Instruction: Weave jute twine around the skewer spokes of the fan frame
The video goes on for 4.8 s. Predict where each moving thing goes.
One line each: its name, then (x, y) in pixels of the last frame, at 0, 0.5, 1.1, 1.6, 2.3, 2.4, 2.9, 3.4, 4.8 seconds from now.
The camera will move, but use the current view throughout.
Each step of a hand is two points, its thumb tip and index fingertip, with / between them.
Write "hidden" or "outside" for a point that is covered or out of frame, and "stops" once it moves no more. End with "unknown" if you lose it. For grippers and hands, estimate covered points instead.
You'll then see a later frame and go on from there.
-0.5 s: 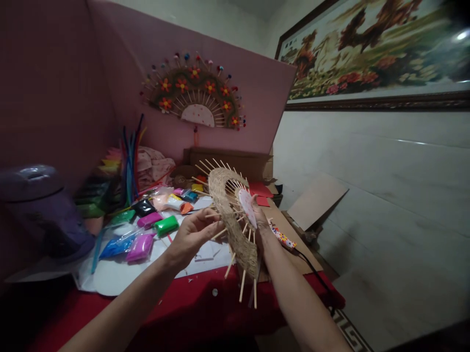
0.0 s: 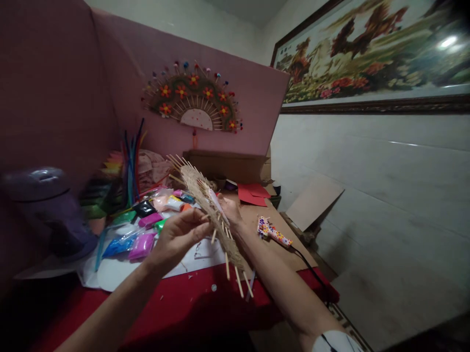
twine-woven skewer fan frame: (211, 210) (203, 194) (209, 200) stops
left hand: (210, 227)/(209, 229) (211, 205)/(207, 207) (221, 211)/(217, 214) (225, 207)/(221, 210) (221, 210)/(220, 209) (221, 210)/(220, 209) (221, 209)/(219, 211) stops
right hand: (220, 193)/(216, 206) (201, 191)/(200, 197) (226, 211)/(218, 208) (225, 210)/(220, 209) (221, 210)/(220, 210) stops

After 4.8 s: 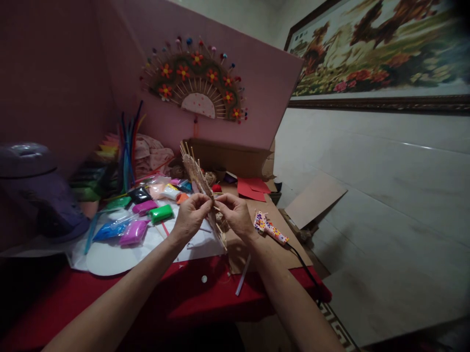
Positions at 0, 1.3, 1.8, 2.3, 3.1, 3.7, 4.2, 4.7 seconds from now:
floral-patterned hot glue gun: (268, 227) (266, 226) (264, 221) (246, 204) (235, 203) stops
right hand: (214, 201)/(213, 204) (269, 210)/(263, 208) (269, 229)/(264, 221) (245, 217)/(250, 231) (232, 211)/(231, 226) (231, 212)/(229, 227) (232, 211)/(230, 226) (232, 212)/(233, 230)

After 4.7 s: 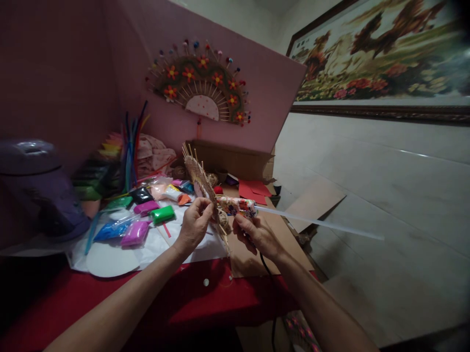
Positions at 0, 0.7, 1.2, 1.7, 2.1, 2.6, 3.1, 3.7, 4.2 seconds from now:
floral-patterned hot glue gun: (239, 206) (240, 207) (239, 206) (238, 206) (242, 206) (263, 202) (260, 221) (266, 223) (266, 223)
right hand: (237, 215)/(237, 233) (237, 216)/(237, 234) (237, 215)/(236, 233) (236, 214)/(233, 231) (237, 215)/(232, 227) (259, 209)/(256, 215) (260, 222)/(257, 213) (218, 208)/(215, 208) (217, 204)/(214, 210)

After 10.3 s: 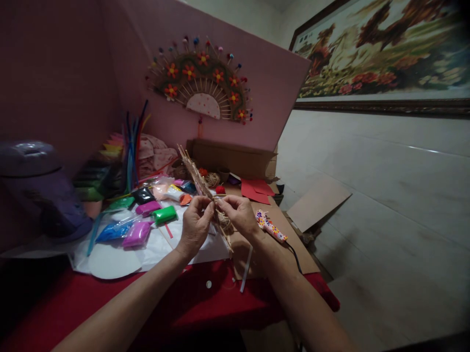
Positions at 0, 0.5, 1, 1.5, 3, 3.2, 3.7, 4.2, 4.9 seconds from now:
left hand: (215, 203)/(211, 205) (211, 201)/(212, 206) (213, 204)/(212, 204) (213, 202)/(211, 205) (212, 202)/(212, 206) (215, 203)/(211, 207) (203, 197)/(210, 205) (215, 205)/(212, 204) (216, 204)/(210, 204)
right hand: (218, 200)/(217, 209) (214, 202)/(217, 208) (216, 200)/(216, 209) (218, 200)/(217, 210) (233, 192)/(216, 205) (232, 195)/(216, 208) (227, 196)/(216, 207) (215, 199)/(214, 200) (214, 197)/(214, 198)

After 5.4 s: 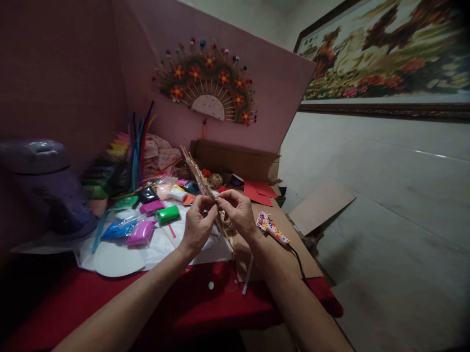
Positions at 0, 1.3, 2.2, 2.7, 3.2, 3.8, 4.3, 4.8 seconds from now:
left hand: (220, 206)/(214, 207) (219, 206)/(213, 208) (219, 207)/(214, 208) (220, 204)/(213, 210) (220, 205)/(214, 210) (219, 205)/(214, 210) (213, 202)/(214, 209) (204, 197)/(204, 201)
right hand: (218, 198)/(217, 200) (228, 189)/(219, 195) (223, 193)/(215, 199) (227, 190)/(218, 193) (225, 197)/(217, 189) (230, 190)/(225, 186) (235, 193)/(229, 190) (233, 201)/(233, 197)

